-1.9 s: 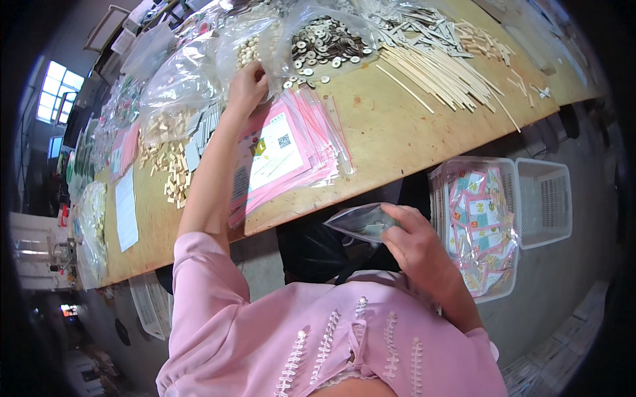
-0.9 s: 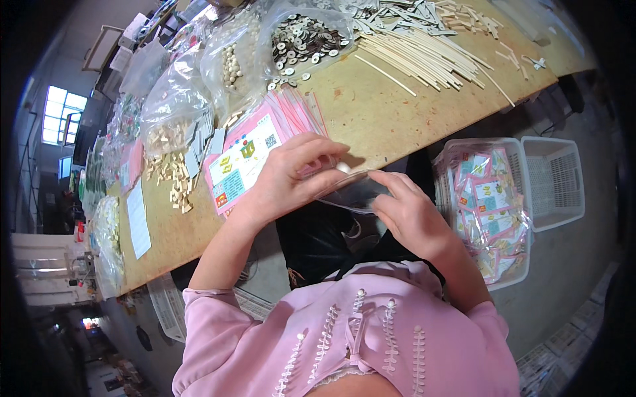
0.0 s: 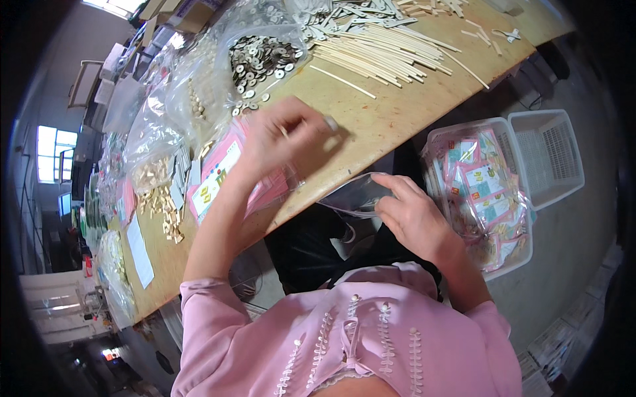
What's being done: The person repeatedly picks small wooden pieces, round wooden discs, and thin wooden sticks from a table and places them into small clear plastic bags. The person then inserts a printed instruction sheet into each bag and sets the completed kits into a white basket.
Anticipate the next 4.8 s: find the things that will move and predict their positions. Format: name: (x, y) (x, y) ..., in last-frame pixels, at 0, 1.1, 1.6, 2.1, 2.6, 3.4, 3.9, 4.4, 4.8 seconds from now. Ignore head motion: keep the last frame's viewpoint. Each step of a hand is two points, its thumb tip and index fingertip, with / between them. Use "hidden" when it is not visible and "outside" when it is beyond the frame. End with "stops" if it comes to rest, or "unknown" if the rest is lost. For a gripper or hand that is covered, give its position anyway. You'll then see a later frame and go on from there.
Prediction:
clear zip bag with pink instruction sheet: (356, 198) (372, 210) (364, 204) (375, 193) (404, 172) (397, 173) (398, 175) (410, 172) (409, 170)
pair of long thin wooden sticks: hidden (354, 75) (321, 196) hidden hidden hidden hidden hidden hidden
flat grey wooden strips: hidden hidden hidden hidden hidden (380, 4) (395, 2) (413, 112) hidden
left hand: (315, 122)/(315, 120) (336, 75)/(338, 69) (328, 207)/(319, 187) (342, 206)/(340, 197) (369, 197)/(368, 189) (366, 196)/(366, 191) (369, 189)/(367, 184) (371, 184)/(373, 176) (369, 189)/(375, 179)
right hand: (383, 214)/(384, 211) (398, 227)/(399, 223) (388, 221)/(394, 220) (402, 209)/(402, 203) (419, 25)/(410, 21) (384, 11)/(383, 11) (400, 7)/(402, 6) (411, 127)/(406, 115) (418, 155)/(415, 140)

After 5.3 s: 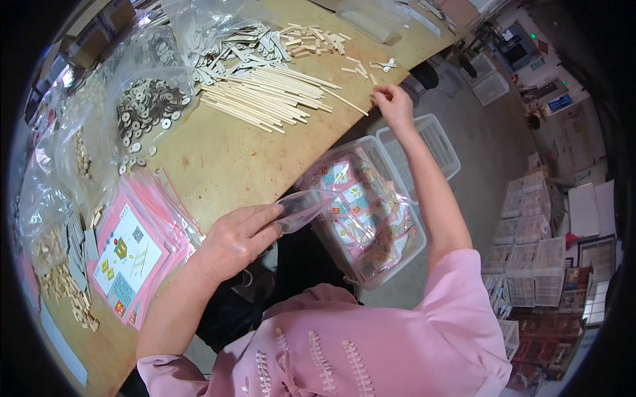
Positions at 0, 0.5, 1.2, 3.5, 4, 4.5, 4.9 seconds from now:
clear zip bag with pink instruction sheet: (304, 210) (299, 208) (304, 204) (307, 242) (302, 253) (308, 263) (309, 260)
bunch of short wooden dowels: (359, 68) (358, 70) (372, 64) hidden hidden hidden hidden
left hand: (268, 237)/(275, 227) (266, 238)/(271, 228) (276, 230)/(277, 214) (270, 262)/(281, 251) (264, 257)/(269, 246) (270, 257)/(279, 255) (272, 256)/(283, 254)
right hand: (375, 94)/(376, 92) (355, 71)/(364, 74) (381, 54)/(369, 56) (347, 234)/(333, 233) (350, 257)/(335, 258) (358, 276)/(336, 270) (331, 279)/(304, 266)

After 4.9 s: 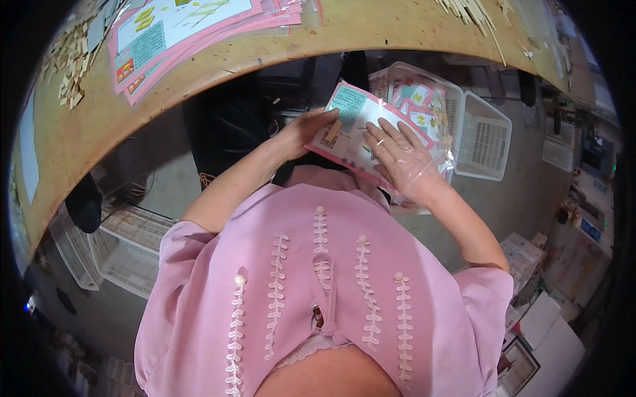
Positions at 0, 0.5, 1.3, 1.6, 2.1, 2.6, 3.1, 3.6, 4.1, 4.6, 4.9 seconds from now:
clear zip bag with pink instruction sheet: (374, 137) (373, 141) (373, 150) (372, 150) (371, 132) (371, 117) (370, 117) (368, 106) (401, 130) (351, 152) (340, 146)
left hand: (338, 110)/(346, 117) (334, 112)/(342, 118) (341, 122)/(352, 128) (342, 122)/(350, 123) (331, 109)/(339, 102) (320, 102)/(329, 88) (317, 100)/(326, 86) (314, 96)/(323, 82) (336, 131)/(336, 79) (313, 146)/(322, 145) (297, 128)/(313, 139)
right hand: (382, 170)/(370, 137) (350, 152)/(335, 129) (337, 158)/(328, 144) (345, 161)/(332, 142) (406, 158)/(405, 144) (442, 138)/(441, 126) (436, 140)/(434, 132) (427, 156)/(423, 150) (418, 163)/(417, 149) (395, 163)/(390, 156) (387, 151)/(381, 145)

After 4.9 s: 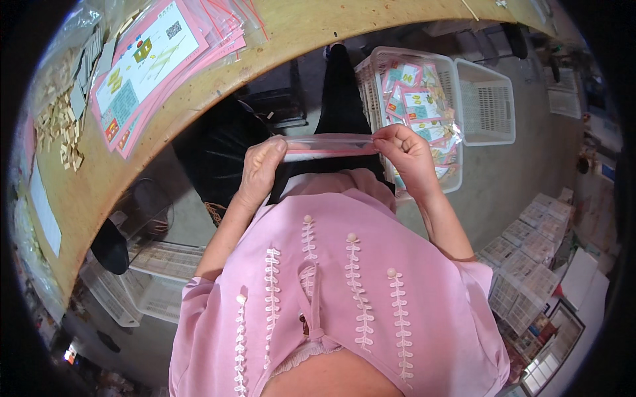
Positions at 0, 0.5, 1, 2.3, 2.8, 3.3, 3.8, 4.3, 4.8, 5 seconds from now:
clear zip bag with pink instruction sheet: (328, 148) (331, 136) (341, 147) (433, 119) hidden hidden hidden hidden hidden hidden
clear zip bag with pink instruction sheet: (144, 66) (144, 66) (144, 66) (144, 70) (189, 88) (290, 124) (314, 131) (308, 143) (300, 143) (295, 141)
left hand: (280, 141)/(301, 148) (317, 151)/(318, 131) (336, 145)/(334, 143) (217, 49)/(197, 27) (249, 140)/(256, 119) (311, 165)/(313, 160) (282, 124)/(281, 125) (279, 145)/(277, 143) (92, 144)/(78, 164) (86, 142)/(78, 151)
right hand: (377, 142)/(371, 137) (357, 142)/(353, 137) (353, 142)/(353, 139) (444, 141)/(443, 134) (287, 99)/(277, 114) (315, 149)/(314, 155) (311, 160)/(314, 158) (343, 148)/(336, 140) (334, 144)/(332, 139) (329, 143)/(328, 137)

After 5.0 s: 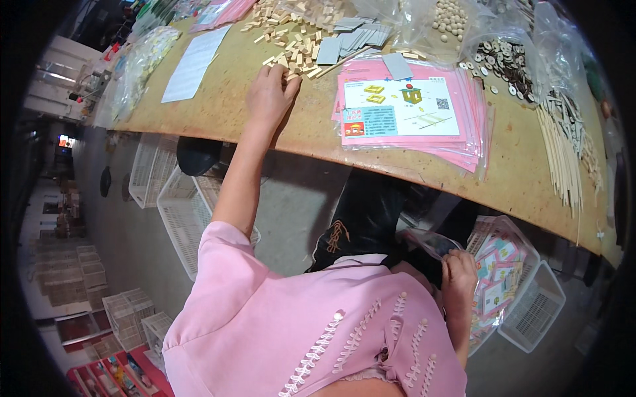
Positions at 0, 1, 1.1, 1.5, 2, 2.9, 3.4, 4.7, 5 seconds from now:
clear zip bag with pink instruction sheet: (433, 244) (443, 243) (438, 239) (443, 241) (435, 240) (437, 229) (455, 235) (490, 228) (485, 238)
bunch of small wooden blocks: (284, 72) (436, 246) (436, 246) (437, 238) (430, 242) (434, 233) (455, 241) hidden hidden
grey rectangular panel: (328, 51) (328, 51) (328, 51) (328, 51) (323, 46) (443, 226) hidden hidden hidden
left hand: (299, 80)/(284, 76) (426, 250)/(440, 239) (427, 248)/(441, 234) (341, 59)/(318, 47) (322, 59)/(308, 49) (446, 193)/(450, 183) (430, 35)/(434, 34) (521, 216)/(522, 210) (544, 152)/(551, 153)
right hand: (444, 262)/(448, 258) (440, 262)/(442, 255) (439, 263)/(440, 255) (453, 267)/(456, 262) (447, 266)/(450, 262) (449, 254)/(450, 248) (460, 264)/(464, 260) (488, 257)/(492, 253) (484, 266)/(484, 264)

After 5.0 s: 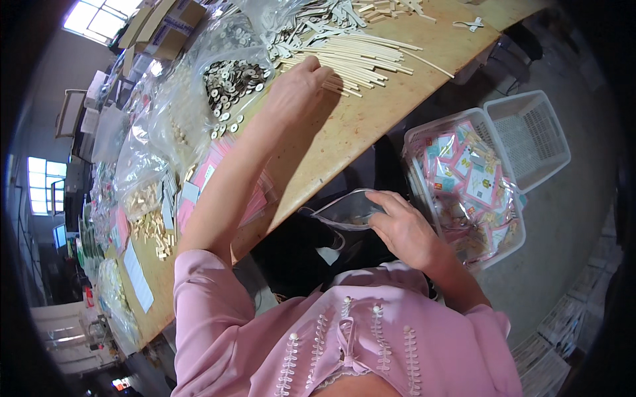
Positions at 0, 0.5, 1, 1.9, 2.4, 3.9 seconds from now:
clear zip bag with pink instruction sheet: (350, 210) (358, 212) (349, 205) (369, 179) (359, 174) (364, 171)
pair of long thin wooden sticks: (336, 86) (323, 87) (306, 200) hidden hidden hidden
flat grey wooden strips: hidden hidden hidden hidden (325, 17) (360, 156)
left hand: (319, 86)/(326, 76) (309, 85)/(314, 77) (313, 209)/(308, 192) (343, 201)/(338, 195) (340, 196)/(332, 194) (341, 196)/(340, 189)
right hand: (378, 225)/(378, 222) (387, 226)/(388, 224) (377, 221)/(378, 219) (345, 53)/(342, 51) (328, 24)/(334, 23) (367, 156)/(356, 142)

